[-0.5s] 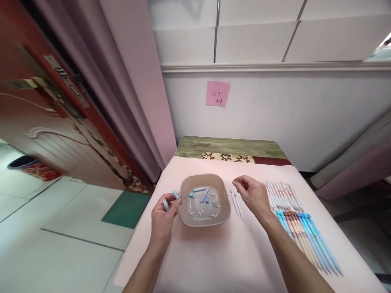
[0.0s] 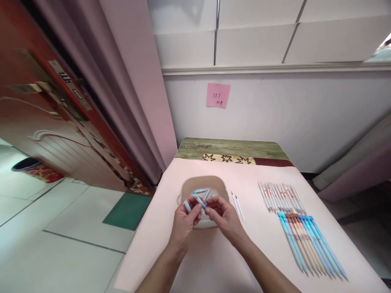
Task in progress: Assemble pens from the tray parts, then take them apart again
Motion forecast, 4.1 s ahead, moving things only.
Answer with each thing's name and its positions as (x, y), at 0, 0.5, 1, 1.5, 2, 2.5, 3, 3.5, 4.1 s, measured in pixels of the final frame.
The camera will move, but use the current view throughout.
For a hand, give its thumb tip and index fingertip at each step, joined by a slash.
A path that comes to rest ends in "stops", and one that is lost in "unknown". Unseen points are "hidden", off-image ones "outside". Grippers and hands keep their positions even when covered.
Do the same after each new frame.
light blue pen, tip barrel: (188, 207) (183, 205) (192, 205) (205, 212) stops
blue patterned upper pen barrel: (200, 201) (193, 196) (203, 200) (217, 204) (218, 208) (219, 210) (220, 209) hidden hidden
white pen refill: (240, 209) (240, 209) (239, 203) (235, 187) (225, 195) (219, 188) (221, 190) (217, 206) (222, 205)
left hand: (203, 202)/(202, 201) (198, 200)/(195, 196) (205, 203)/(203, 201) (219, 209)/(218, 208) (219, 214)/(219, 212) (222, 214)/(219, 212) (223, 214)/(220, 214) (218, 212)/(216, 210) (216, 212)/(216, 208)
right hand: (207, 209)/(207, 205) (243, 193)/(242, 195) (244, 208)/(245, 210) (233, 192)/(231, 191) (223, 202)/(222, 204) (226, 197)/(220, 196) (223, 200)/(221, 204) (230, 204)/(228, 204) (234, 204)/(230, 205)

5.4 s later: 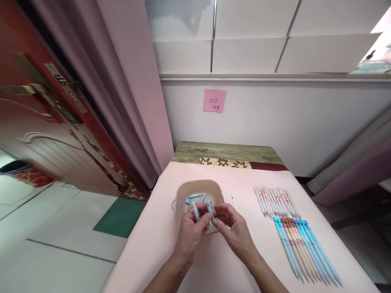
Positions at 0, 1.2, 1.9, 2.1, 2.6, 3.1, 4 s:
light blue pen, tip barrel: (196, 214) (209, 217) (211, 220) (213, 220) (214, 221) (215, 221) (206, 212)
blue patterned upper pen barrel: (210, 211) (228, 210) (228, 219) (231, 221) (230, 223) (229, 223) (219, 225)
white pen refill: (194, 205) (215, 212) hidden hidden hidden hidden hidden
left hand: (213, 212)/(211, 208) (210, 219)/(213, 220) (212, 222)/(219, 221) (213, 221)/(220, 222) (212, 221)/(219, 221) (213, 221)/(218, 222) (217, 216)/(215, 212)
right hand: (215, 217)/(217, 209) (229, 212)/(228, 209) (225, 223)/(224, 221) (225, 217)/(229, 230) (223, 218)/(227, 231) (220, 221)/(222, 229) (224, 221)/(219, 237)

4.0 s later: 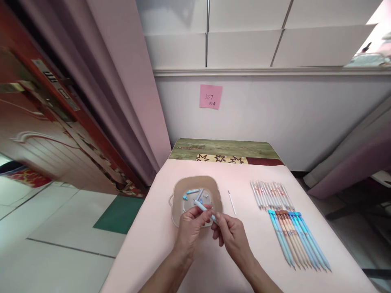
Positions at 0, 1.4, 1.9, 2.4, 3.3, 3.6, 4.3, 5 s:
light blue pen, tip barrel: (201, 207) (240, 261) (246, 250) (240, 247) (239, 256) (236, 255) (279, 239) (278, 249)
blue patterned upper pen barrel: (214, 219) (238, 222) (238, 217) (229, 216) (223, 225) (227, 234) (272, 222) (269, 224)
small blue pen cap: (201, 201) (201, 201) (201, 201) (204, 198) (217, 211) (222, 220) (269, 213) (266, 214)
left hand: (212, 210)/(210, 207) (237, 256)/(255, 256) (197, 202)/(201, 201) (207, 198)/(207, 199) (218, 211)/(219, 211) (226, 222)/(226, 221) (224, 251)/(221, 245) (165, 222)/(163, 218)
right hand: (218, 214)/(214, 230) (242, 238)/(242, 246) (243, 232)/(239, 229) (235, 230)/(232, 229) (230, 242)/(227, 239) (232, 251)/(231, 251) (280, 239)/(278, 237) (225, 209)/(224, 211)

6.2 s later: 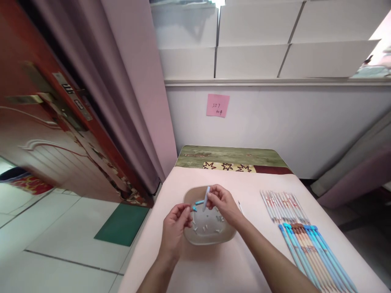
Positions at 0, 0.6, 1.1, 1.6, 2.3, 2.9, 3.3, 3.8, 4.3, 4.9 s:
white pen refill: (241, 208) (241, 208) (242, 209) (223, 218) (209, 223) (183, 213) (180, 217) (181, 219) (198, 224) hidden
pale blue pen tip barrel: (206, 199) (196, 204) (176, 211) (187, 210) (191, 219) (176, 214) (171, 220) (173, 220) (185, 219) (170, 224)
left hand: (189, 207)/(189, 207) (197, 204)/(194, 203) (174, 211)/(176, 207) (188, 208)/(190, 208) (196, 218)/(198, 219) (175, 215)/(178, 211) (171, 220)/(174, 218) (172, 220)/(175, 218) (189, 217)/(191, 218) (172, 225)/(175, 222)
right hand: (207, 193)/(206, 192) (204, 209)/(205, 207) (247, 218)/(249, 221) (232, 224)/(229, 225) (220, 228)/(215, 230) (235, 203)/(232, 203) (221, 206)/(218, 208) (215, 209)/(214, 210) (201, 226)/(204, 230) (218, 203)/(218, 206)

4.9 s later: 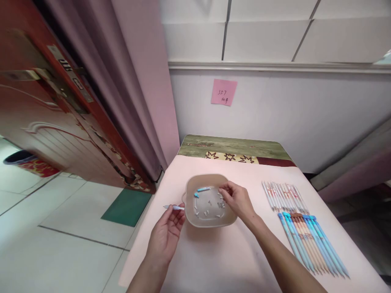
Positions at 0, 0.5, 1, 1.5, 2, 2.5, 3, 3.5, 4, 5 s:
pale blue pen tip barrel: (173, 208) (187, 217) (186, 232) (170, 227) (168, 226) (182, 219) (171, 219) (174, 220) (182, 225) (176, 220)
blue patterned upper pen barrel: (203, 190) (203, 190) (203, 190) (200, 191) (205, 187) (194, 204) (182, 204) (188, 207) (196, 215) (187, 206)
left hand: (175, 208)/(177, 206) (187, 215)/(188, 214) (194, 240)/(193, 217) (184, 230)/(180, 213) (182, 218)/(180, 212) (194, 210)/(193, 201) (185, 211)/(183, 206) (191, 213)/(189, 210) (199, 218)/(198, 216) (191, 211)/(190, 208)
right hand: (220, 190)/(220, 193) (190, 223)/(188, 218) (192, 235)/(187, 234) (204, 191)/(202, 189) (212, 190)/(211, 187) (198, 204)/(194, 200) (213, 210)/(209, 209) (208, 207)/(205, 204) (199, 214)/(201, 214) (230, 189)/(227, 189)

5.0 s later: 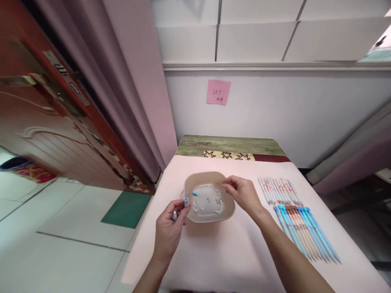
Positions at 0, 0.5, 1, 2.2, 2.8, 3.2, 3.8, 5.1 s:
pale blue pen tip barrel: (175, 216) (170, 216) (186, 212) (186, 191) (192, 192) (193, 192) (188, 192) (190, 201)
blue patterned upper pen barrel: (186, 202) (182, 202) (198, 199) (193, 182) (197, 182) (198, 182) (194, 181) (200, 188)
left hand: (189, 206)/(188, 204) (185, 208)/(183, 204) (200, 204)/(200, 202) (195, 185)/(194, 183) (199, 186)/(198, 183) (199, 187)/(198, 184) (196, 185)/(194, 182) (202, 193)/(199, 190)
right hand: (226, 184)/(223, 185) (212, 200)/(211, 197) (208, 186)/(207, 186) (220, 181)/(217, 183) (217, 184)/(214, 186) (217, 185)/(214, 187) (215, 184)/(212, 185) (239, 202)/(238, 200)

